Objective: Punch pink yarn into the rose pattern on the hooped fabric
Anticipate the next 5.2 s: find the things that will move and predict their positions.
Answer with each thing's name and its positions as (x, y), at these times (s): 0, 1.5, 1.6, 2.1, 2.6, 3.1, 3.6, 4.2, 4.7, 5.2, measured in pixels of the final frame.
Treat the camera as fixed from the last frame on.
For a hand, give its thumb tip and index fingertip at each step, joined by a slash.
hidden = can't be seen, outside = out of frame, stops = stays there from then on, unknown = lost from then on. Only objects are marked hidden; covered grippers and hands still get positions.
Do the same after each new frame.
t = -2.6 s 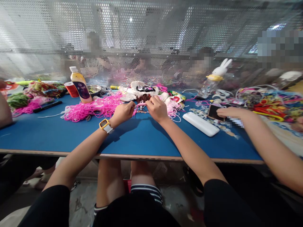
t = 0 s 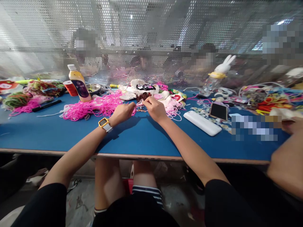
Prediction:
pink punch needle pen: (141, 104) (166, 95) (161, 96) (158, 102) (151, 105) (146, 105) (148, 104) (150, 103) (153, 103) (148, 104)
left hand: (133, 108)/(133, 108) (130, 104)/(131, 104) (130, 104)/(131, 104) (132, 106)/(132, 106) (139, 109)/(139, 103) (137, 108)/(137, 109) (135, 107)/(136, 109) (136, 106)/(135, 110) stops
right hand: (145, 102)/(142, 104) (164, 91)/(163, 93) (158, 93)/(159, 95) (146, 98)/(150, 99) (139, 102)/(143, 104) (138, 105)/(147, 109) (140, 103)/(150, 107) (141, 101)/(144, 107) (146, 100)/(145, 104) (143, 104)/(140, 103)

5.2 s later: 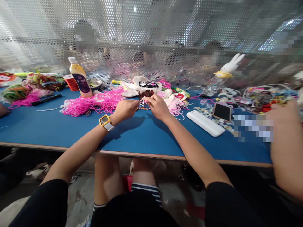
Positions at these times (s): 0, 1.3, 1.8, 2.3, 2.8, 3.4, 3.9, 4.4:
pink punch needle pen: (151, 102) (145, 103) (148, 102) (149, 101) (143, 105) (144, 103) (142, 105) (144, 102)
small tangle of pink yarn: (139, 106) (137, 108) (134, 110) (129, 112) (137, 108) (137, 108) (133, 110) (129, 112)
left hand: (138, 104)/(136, 108) (137, 105)/(137, 107) (134, 104)/(137, 106) (133, 102)/(135, 103) (135, 105)/(137, 109) (139, 105)/(139, 107) (137, 105)/(138, 106) (136, 101)/(134, 99)
right hand: (146, 102)/(142, 100) (141, 106)/(141, 104) (148, 101)/(145, 103) (149, 100)/(146, 102) (144, 103)/(144, 106) (146, 102)/(142, 103) (142, 105)/(139, 104) (145, 101)/(142, 102)

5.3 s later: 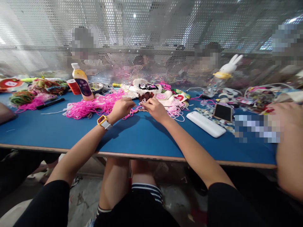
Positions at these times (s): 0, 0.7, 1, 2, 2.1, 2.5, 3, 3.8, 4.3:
pink punch needle pen: (143, 105) (145, 105) (141, 109) (137, 110) (138, 110) (134, 108) (141, 102) (147, 97) (162, 98)
small tangle of pink yarn: (131, 113) (129, 114) (135, 113) (130, 115) (129, 115) (127, 113) (128, 113) (130, 111) (126, 107)
wire threader with white tab: hidden hidden hidden (137, 100) (134, 96) (126, 97) (129, 96) (132, 98) (121, 93)
left hand: (133, 105)/(134, 107) (131, 105)/(131, 106) (136, 108)/(135, 110) (137, 107)/(138, 99) (135, 102)/(137, 93) (124, 100)/(128, 92) (127, 103)/(130, 96) (130, 98)/(131, 99) (122, 95)/(123, 97)
right hand: (143, 106)/(140, 106) (146, 105)/(142, 105) (142, 108)/(140, 109) (138, 114)/(136, 117) (137, 115)/(135, 119) (137, 115)/(134, 117) (147, 106)/(147, 111) (154, 96)/(158, 95) (171, 95)/(171, 94)

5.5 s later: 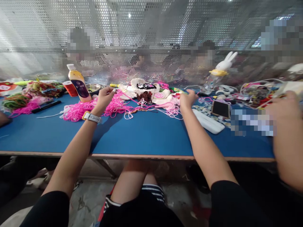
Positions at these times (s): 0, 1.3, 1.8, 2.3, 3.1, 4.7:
pink punch needle pen: (182, 93) (138, 112) (138, 112) (144, 105) (164, 99) (167, 83)
small tangle of pink yarn: (127, 109) (127, 110) (127, 111) (130, 109) (146, 108) (159, 93)
wire threader with white tab: (114, 90) (112, 85) (107, 83) (107, 91) hidden hidden
left hand: (116, 90)/(116, 93) (114, 84)/(115, 85) (109, 83)/(111, 84) (120, 101)/(117, 92) (138, 112)/(142, 112) (147, 93)/(147, 80)
right hand: (178, 93)/(180, 90) (137, 114)/(135, 114) (139, 113)/(137, 113) (142, 106)/(140, 109) (170, 100)/(164, 100) (167, 89)/(171, 88)

